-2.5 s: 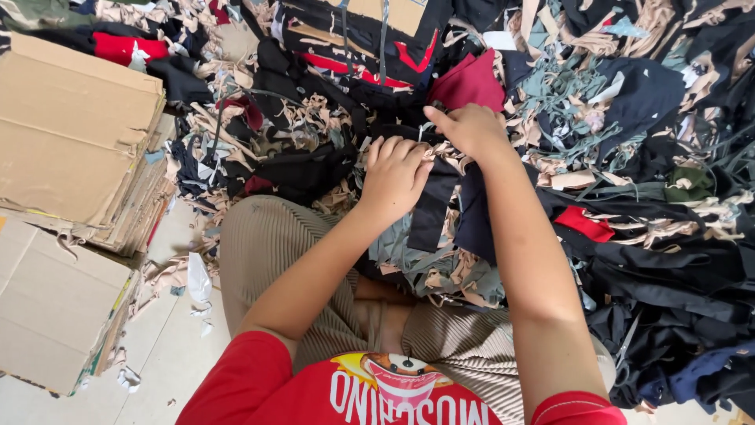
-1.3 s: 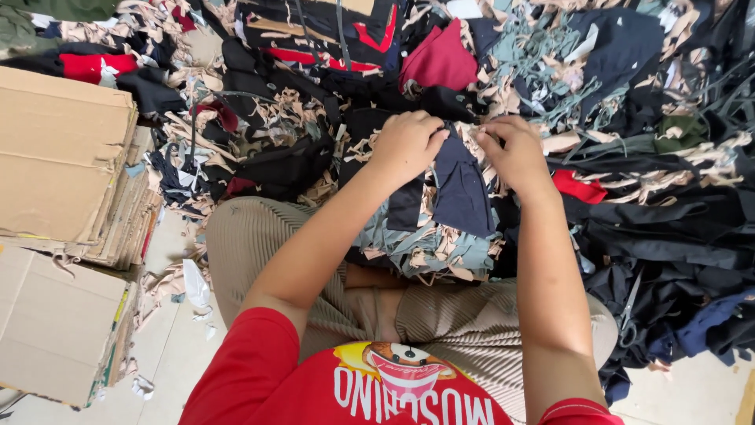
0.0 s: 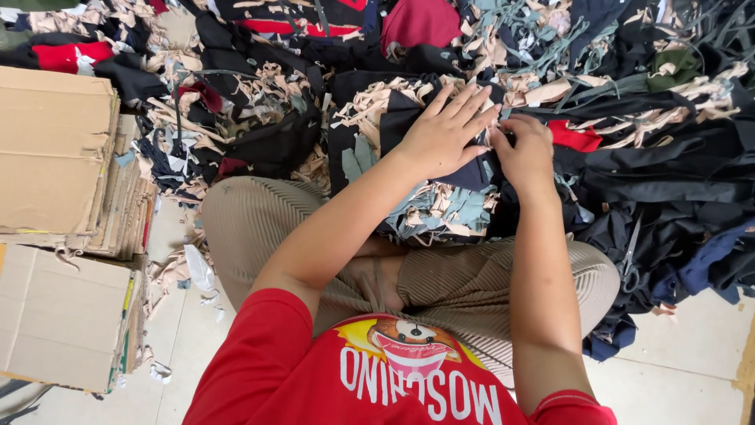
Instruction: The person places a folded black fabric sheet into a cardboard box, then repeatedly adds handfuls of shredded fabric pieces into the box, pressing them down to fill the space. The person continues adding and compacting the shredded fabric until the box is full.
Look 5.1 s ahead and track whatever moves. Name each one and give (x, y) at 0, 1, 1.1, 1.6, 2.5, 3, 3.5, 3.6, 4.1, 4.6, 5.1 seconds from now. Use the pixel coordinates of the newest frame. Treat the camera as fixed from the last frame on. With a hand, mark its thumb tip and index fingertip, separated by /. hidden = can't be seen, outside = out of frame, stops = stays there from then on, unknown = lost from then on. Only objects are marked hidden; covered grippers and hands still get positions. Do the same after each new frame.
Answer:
maroon fabric piece: (420, 22) (420, 22) (420, 22) (420, 22) (420, 22) (420, 22) (420, 22) (420, 22) (400, 60) (404, 72) (519, 55)
left hand: (486, 149)/(499, 106) (438, 223)/(436, 196) (424, 242)/(424, 208) (419, 208)/(416, 209) (406, 173)/(409, 137) (413, 142)/(410, 106) (408, 154)/(406, 120) (407, 154)/(405, 121) (397, 106)/(402, 104) (368, 62)/(380, 61) (454, 89)/(462, 109)
right hand: (497, 128)/(502, 122) (466, 229)/(492, 200) (465, 224)/(489, 201) (467, 210)/(467, 209) (461, 168)/(459, 147) (420, 136)/(438, 107) (415, 151)/(432, 123) (414, 151)/(431, 123) (424, 67)/(432, 61) (427, 69)/(421, 64) (564, 14)/outside

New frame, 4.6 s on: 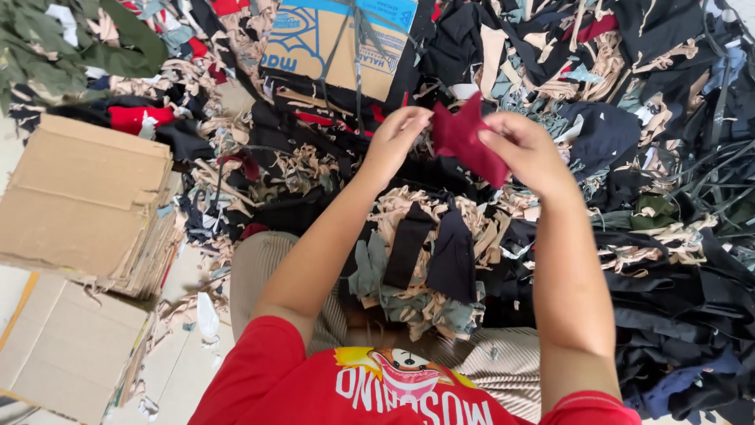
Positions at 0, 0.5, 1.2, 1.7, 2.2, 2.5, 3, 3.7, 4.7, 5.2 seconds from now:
maroon fabric piece: (466, 139) (592, 164) (601, 120) (605, 153) (502, 246) (445, 237) (449, 217) (416, 212) (387, 243) (466, 265)
left hand: (424, 117)/(434, 117) (508, 161)/(508, 175) (526, 161)/(516, 163) (507, 150)/(508, 133) (428, 181)/(434, 187) (400, 193)/(403, 188) (409, 178)/(412, 172) (410, 165)/(401, 163) (379, 229)/(398, 217) (411, 212)/(424, 201)
right hand: (480, 134)/(475, 128) (623, 116)/(623, 104) (634, 60)/(628, 76) (619, 93)/(633, 108) (543, 238)/(534, 228) (482, 236)/(490, 210) (495, 194)/(498, 195) (417, 198)/(421, 191) (428, 235)/(426, 227) (570, 243)/(567, 247)

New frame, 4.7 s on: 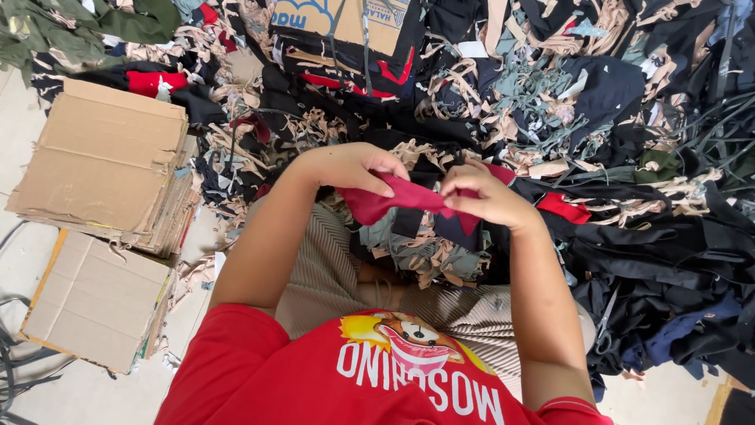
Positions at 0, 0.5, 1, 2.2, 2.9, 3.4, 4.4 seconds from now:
maroon fabric piece: (407, 197) (492, 192) (454, 175) (478, 179) (468, 188) (464, 193) (458, 192)
left hand: (394, 196)/(413, 185) (428, 171)/(441, 161) (413, 147)/(413, 139) (506, 223)/(493, 202) (476, 211)/(489, 199) (445, 218)/(449, 204) (427, 210)/(435, 205)
right hand: (442, 205)/(440, 197) (586, 204)/(584, 209) (516, 179)/(518, 180) (530, 201)/(540, 189) (529, 206)/(503, 211) (499, 224)/(511, 219) (503, 181)/(505, 185)

